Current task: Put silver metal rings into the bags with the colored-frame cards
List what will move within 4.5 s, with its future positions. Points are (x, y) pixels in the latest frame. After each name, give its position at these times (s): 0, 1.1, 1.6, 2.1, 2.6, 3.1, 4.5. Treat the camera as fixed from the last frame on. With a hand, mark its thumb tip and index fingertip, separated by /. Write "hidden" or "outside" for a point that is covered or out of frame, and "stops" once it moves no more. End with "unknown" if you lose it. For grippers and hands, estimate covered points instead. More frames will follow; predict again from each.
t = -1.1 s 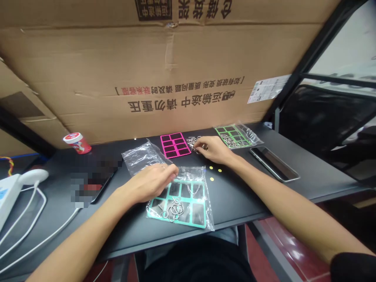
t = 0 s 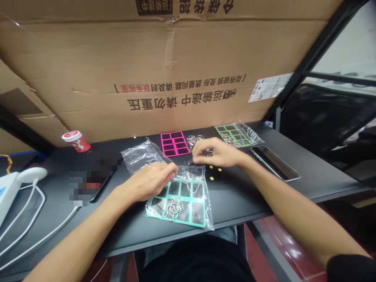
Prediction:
right hand: (194, 159)/(195, 160) (224, 156)/(218, 145) (290, 175)/(298, 155) (284, 181)/(284, 163) (235, 159)/(229, 148) (198, 155)/(195, 155) (276, 176)/(283, 157)

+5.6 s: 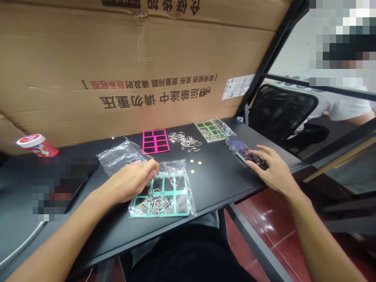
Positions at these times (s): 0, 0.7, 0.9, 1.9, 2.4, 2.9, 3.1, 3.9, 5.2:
clear bag with teal-frame card: (163, 193) (166, 196) (167, 200) (166, 199) (166, 198) (166, 197) (167, 196) (166, 201) (167, 200)
right hand: (248, 163)/(249, 153) (198, 153)/(194, 153) unknown

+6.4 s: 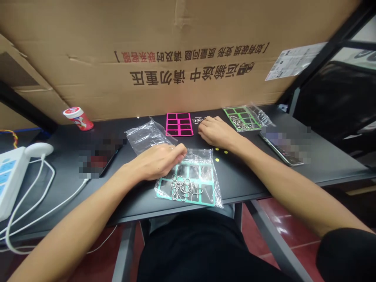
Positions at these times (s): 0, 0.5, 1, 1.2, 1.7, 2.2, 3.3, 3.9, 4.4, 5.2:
clear bag with teal-frame card: (189, 179) (189, 178) (189, 178) (189, 179) (189, 178) (188, 179) (193, 193) (191, 181) (191, 180) (193, 168)
silver key ring with clasp: hidden hidden hidden hidden (195, 120) (195, 135) hidden hidden hidden hidden
left hand: (182, 157)/(181, 160) (180, 157)/(180, 160) (180, 158)/(180, 160) (180, 157)/(180, 160) (180, 157)/(180, 160) (181, 157)/(181, 159) (186, 168)/(185, 170) (181, 160)/(181, 162) (181, 159)/(181, 161) (181, 149)/(176, 141)
right hand: (200, 133)/(201, 135) (205, 127)/(200, 122) (202, 131)/(202, 133) (202, 125)/(200, 127) (197, 122)/(197, 123) (199, 130)/(200, 133) (182, 156)/(178, 158) (210, 146)/(207, 146) (212, 143)/(207, 139) (208, 155)/(203, 147)

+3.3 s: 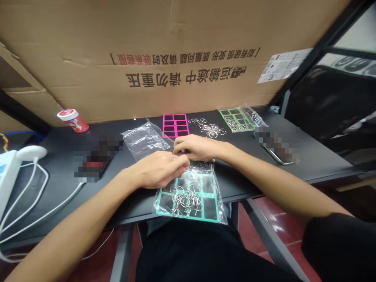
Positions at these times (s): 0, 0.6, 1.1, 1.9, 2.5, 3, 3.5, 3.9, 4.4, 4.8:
clear bag with teal-frame card: (190, 193) (188, 182) (188, 181) (191, 168) (204, 171) (241, 115) (243, 113) stops
clear plastic zip bag: (143, 139) (143, 139) (143, 139) (143, 139) (143, 139) (143, 139) (143, 139) (148, 130) (149, 134) (170, 154)
left hand: (183, 169)/(182, 171) (178, 161)/(179, 163) (179, 161)/(179, 162) (178, 150)/(173, 143) (182, 170)/(187, 157) (176, 156)/(181, 152) (173, 148)/(176, 146) (164, 137)/(163, 135) (157, 142)/(153, 133) (165, 150)/(167, 138)
right hand: (179, 157)/(176, 160) (206, 147)/(204, 147) (208, 144)/(203, 140) (205, 156)/(199, 148) (212, 159)/(207, 158) (252, 117)/(250, 116) (293, 148)/(287, 136) (287, 154)/(281, 149) (256, 126)/(254, 114) (200, 123)/(196, 116)

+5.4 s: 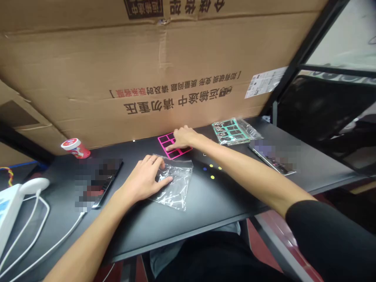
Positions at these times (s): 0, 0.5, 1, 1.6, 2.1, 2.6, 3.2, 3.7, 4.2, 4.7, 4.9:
pink-frame card: (175, 145) (181, 131) (190, 152) (178, 183) (179, 187) (180, 192) (178, 197) (179, 196) (179, 199) (181, 202) (182, 204)
clear plastic zip bag: (171, 183) (174, 186) (180, 191) (177, 188) (180, 188) (183, 190) (179, 194) (179, 193) (180, 196) (182, 200) (183, 201)
bunch of silver key rings: hidden hidden hidden hidden hidden hidden (210, 146) (208, 143) (205, 145) (206, 135) (207, 130)
left hand: (171, 177)/(163, 171) (166, 171)/(166, 172) (171, 173)/(173, 174) (169, 169)/(170, 169) (169, 167)/(171, 167) (171, 168)/(172, 168) (173, 173)/(172, 173) (173, 172)/(170, 176) (174, 173)/(171, 178) (174, 174)/(173, 177) (175, 175)/(174, 179)
right hand: (165, 152)/(177, 141) (188, 128)/(184, 117) (195, 144)/(185, 130) (182, 168)/(179, 169) (186, 179)/(173, 160) (181, 174)/(175, 167) (211, 154)/(207, 149) (205, 137)/(206, 138) (205, 148)/(203, 146) (209, 129)/(206, 129) (209, 124)/(207, 123)

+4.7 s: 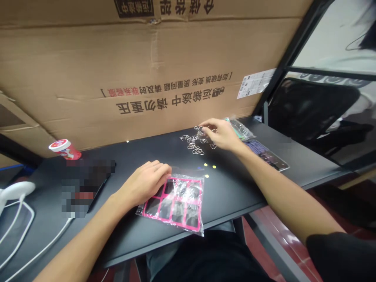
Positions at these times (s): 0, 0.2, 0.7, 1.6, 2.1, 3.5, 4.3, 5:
pink-frame card: (175, 202) (176, 203) (176, 204) (171, 190) (177, 194) (187, 202) stops
clear plastic zip bag: (175, 200) (176, 201) (176, 202) (171, 185) (177, 191) (188, 199) stops
bunch of silver key rings: (199, 135) (199, 130) (180, 177) (175, 201) (180, 206) (188, 216) stops
left hand: (168, 174)/(167, 178) (168, 176)/(168, 179) (171, 178)/(169, 178) (168, 176)/(159, 181) (162, 177)/(161, 181) (169, 181)/(170, 184) stops
right hand: (202, 129)/(199, 128) (201, 123)/(200, 123) (177, 170)/(172, 169) (183, 175)/(174, 172) (184, 166)/(192, 173) (199, 147)/(197, 148) (200, 153)/(197, 151) (193, 155)/(191, 154)

